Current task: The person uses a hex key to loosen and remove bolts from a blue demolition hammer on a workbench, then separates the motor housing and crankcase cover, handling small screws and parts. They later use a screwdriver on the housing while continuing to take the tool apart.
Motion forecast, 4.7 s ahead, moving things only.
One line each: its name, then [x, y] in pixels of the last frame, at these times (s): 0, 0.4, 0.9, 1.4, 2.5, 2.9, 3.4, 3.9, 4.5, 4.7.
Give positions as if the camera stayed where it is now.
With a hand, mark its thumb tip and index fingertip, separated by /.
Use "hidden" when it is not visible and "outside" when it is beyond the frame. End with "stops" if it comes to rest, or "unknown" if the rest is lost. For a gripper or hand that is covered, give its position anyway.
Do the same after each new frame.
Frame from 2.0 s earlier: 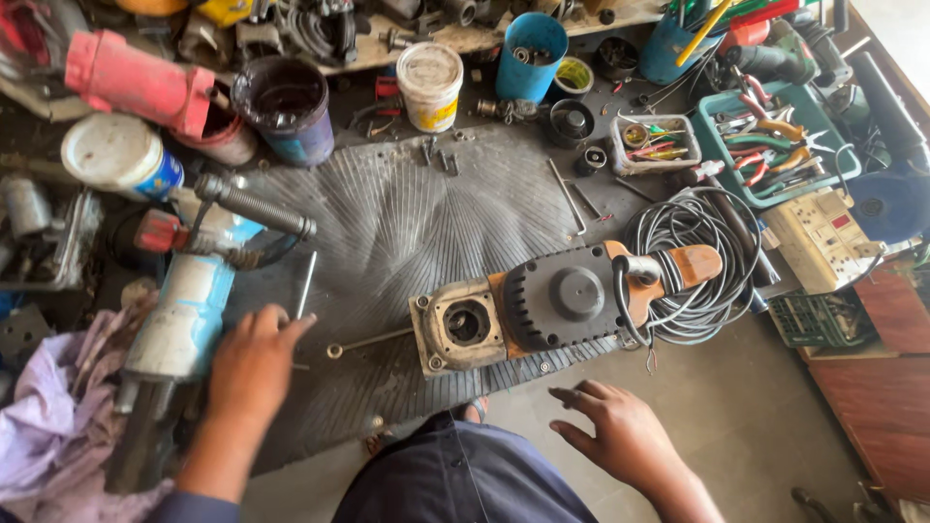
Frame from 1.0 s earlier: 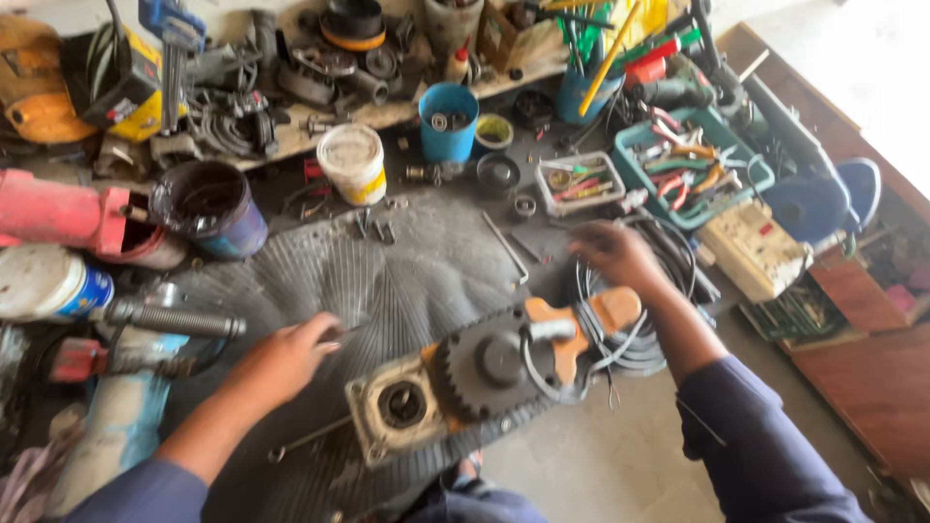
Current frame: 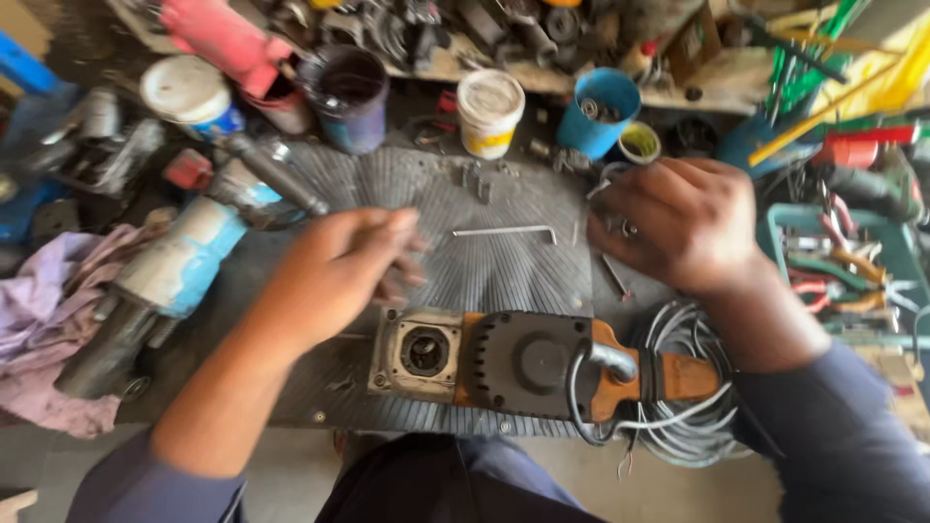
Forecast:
large silver hex key: [600, 189] [467, 228] [407, 311] hidden [369, 306] [383, 292] [390, 329] [421, 290] [447, 272] [446, 293]
left hand: [411, 222]/[431, 246] [475, 255]/[487, 253] [406, 313]/[409, 301] [410, 306]/[413, 311] [369, 280]/[374, 272] [387, 279]/[389, 265] [403, 317]/[427, 309] [431, 299]/[431, 284] [436, 299]/[430, 285] [429, 314]/[443, 300]
right hand: [595, 219]/[605, 210] [469, 398]/[457, 364] [615, 374]/[635, 348] [622, 373]/[651, 357] [601, 362]/[629, 348] [605, 362]/[634, 340] [608, 366]/[637, 340] [602, 370]/[646, 336] [421, 297]/[446, 284] [423, 300]/[424, 279]

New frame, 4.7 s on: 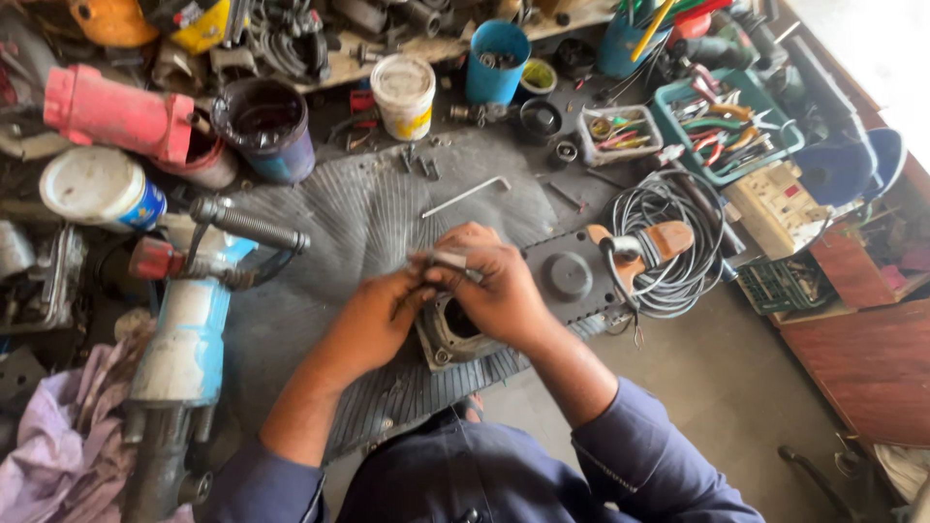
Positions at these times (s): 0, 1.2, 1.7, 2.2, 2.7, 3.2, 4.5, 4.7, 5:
large silver hex key: [448, 263] [421, 259] [418, 271] [437, 271] [392, 261] [372, 267] [491, 271] [473, 287] [441, 325]
left hand: [435, 291]/[440, 275] [429, 294]/[426, 273] [426, 293]/[424, 276] [423, 298]/[427, 275] [407, 304]/[410, 289] [406, 308]/[400, 296] [405, 286]/[406, 275] [379, 314]/[392, 305] [428, 365]/[425, 344]
right hand: [431, 278]/[424, 260] [421, 287]/[420, 270] [421, 277]/[419, 263] [418, 284]/[412, 261] [406, 280]/[406, 265] [391, 295]/[398, 273] [479, 312]/[486, 275] [466, 323]/[467, 289] [450, 351]/[450, 325]

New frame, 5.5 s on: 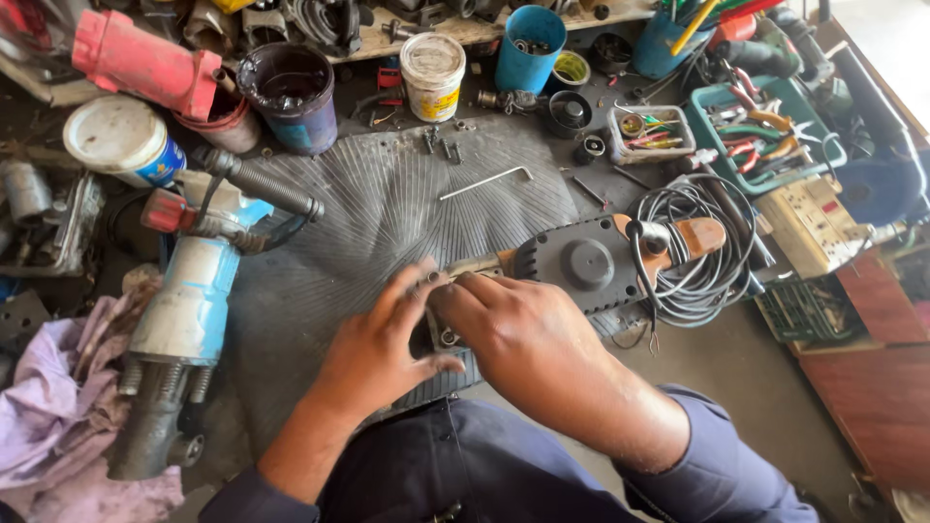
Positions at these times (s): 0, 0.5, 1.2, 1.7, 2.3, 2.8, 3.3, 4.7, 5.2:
large silver hex key: [455, 338] [458, 384] [439, 333] [463, 349] [465, 342] [431, 313] [450, 353] [450, 330] [522, 296]
left hand: [455, 358]/[429, 294] [460, 354]/[438, 265] [462, 346]/[445, 331] [437, 351]/[450, 329] [432, 348]/[429, 329] [435, 351]/[437, 332] [440, 350]/[430, 334] [439, 351]/[428, 336] [431, 345]/[424, 331]
right hand: [467, 348]/[439, 309] [447, 385]/[437, 338] [468, 340]/[463, 314] [456, 345]/[449, 326] [437, 349]/[435, 324] [439, 353]/[440, 323] [445, 352]/[443, 324] [442, 362]/[437, 333] [514, 321]/[499, 295]

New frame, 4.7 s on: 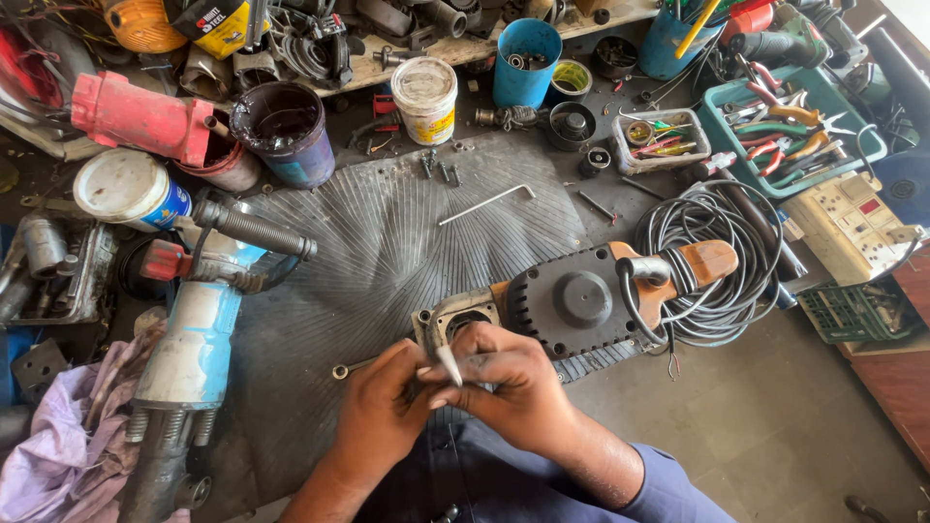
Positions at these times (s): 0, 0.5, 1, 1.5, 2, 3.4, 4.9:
demolition hammer body with black cover and orange handle: [567, 302] [567, 302] [529, 322] [535, 325] [529, 322] [545, 319] [576, 302]
large silver hex key: [448, 366] [515, 333] [551, 234] [547, 236] [539, 237] [308, 318] [286, 421]
dark steel bolt: hidden hidden hidden hidden [417, 256] [429, 195] [429, 195]
left hand: [440, 385]/[429, 370] [432, 379]/[424, 364] [486, 406]/[456, 284] [478, 395]/[448, 308] [423, 257]/[420, 258] [309, 331]/[332, 344] [366, 424]/[363, 407]
right hand: [435, 404]/[429, 375] [509, 360]/[492, 334] [557, 280]/[543, 243] [546, 280]/[533, 243] [546, 288]/[534, 251] [492, 383]/[487, 302] [491, 518]/[490, 469]

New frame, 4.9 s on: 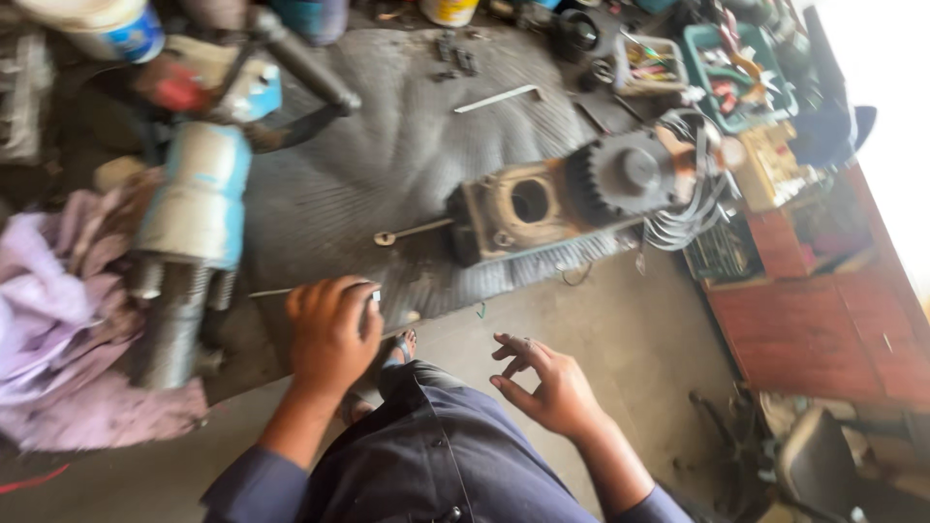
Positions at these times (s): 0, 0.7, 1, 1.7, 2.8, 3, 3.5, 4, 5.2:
demolition hammer body with black cover and orange handle: [589, 192] [560, 196] [528, 172] [516, 157] [518, 156] [516, 157] [577, 196] [584, 191] [584, 191]
left hand: [372, 304]/[371, 286] [368, 305]/[366, 287] [374, 297]/[380, 284] [458, 350]/[442, 313] [458, 349]/[447, 345] [461, 341]/[447, 341] [473, 337]/[456, 325] [462, 360]/[448, 347] [464, 326]/[459, 308]
right hand: [495, 383]/[497, 342] [568, 172]/[577, 139] [526, 88]/[530, 76] [477, 63]/[483, 42] [478, 49]/[483, 32] [480, 52]/[489, 34] [583, 165]/[589, 135] [535, 352]/[564, 315] [566, 294]/[564, 269]

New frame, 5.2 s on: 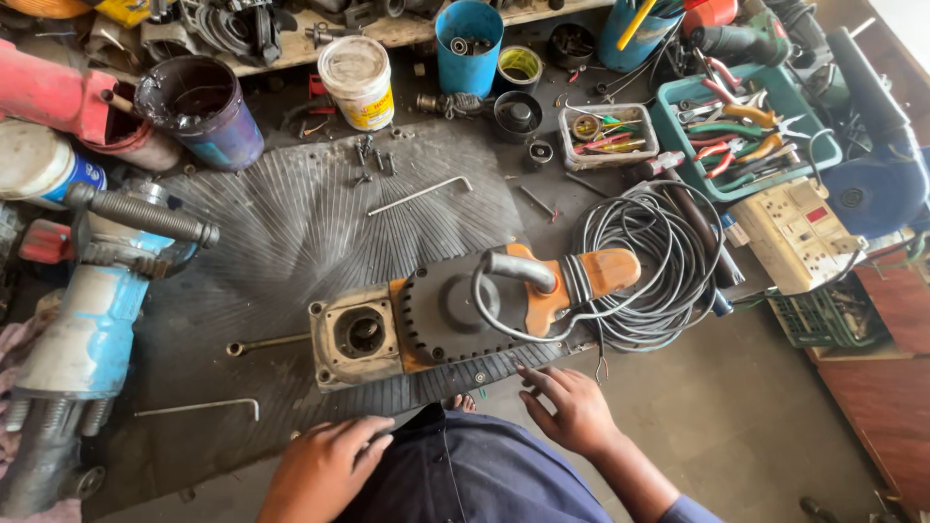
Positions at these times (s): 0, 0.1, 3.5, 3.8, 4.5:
demolition hammer body with black cover and orange handle: [458, 312] [458, 312] [469, 305] [443, 306] [392, 331]
left hand: [385, 441]/[385, 419] [395, 442]/[394, 421] [324, 410]/[295, 390] [343, 378]/[329, 375] [335, 341]/[330, 351]
right hand: [528, 398]/[522, 370] [525, 395]/[518, 364] [665, 244]/[610, 217] [663, 261]/[613, 236] [573, 260]/[575, 273]

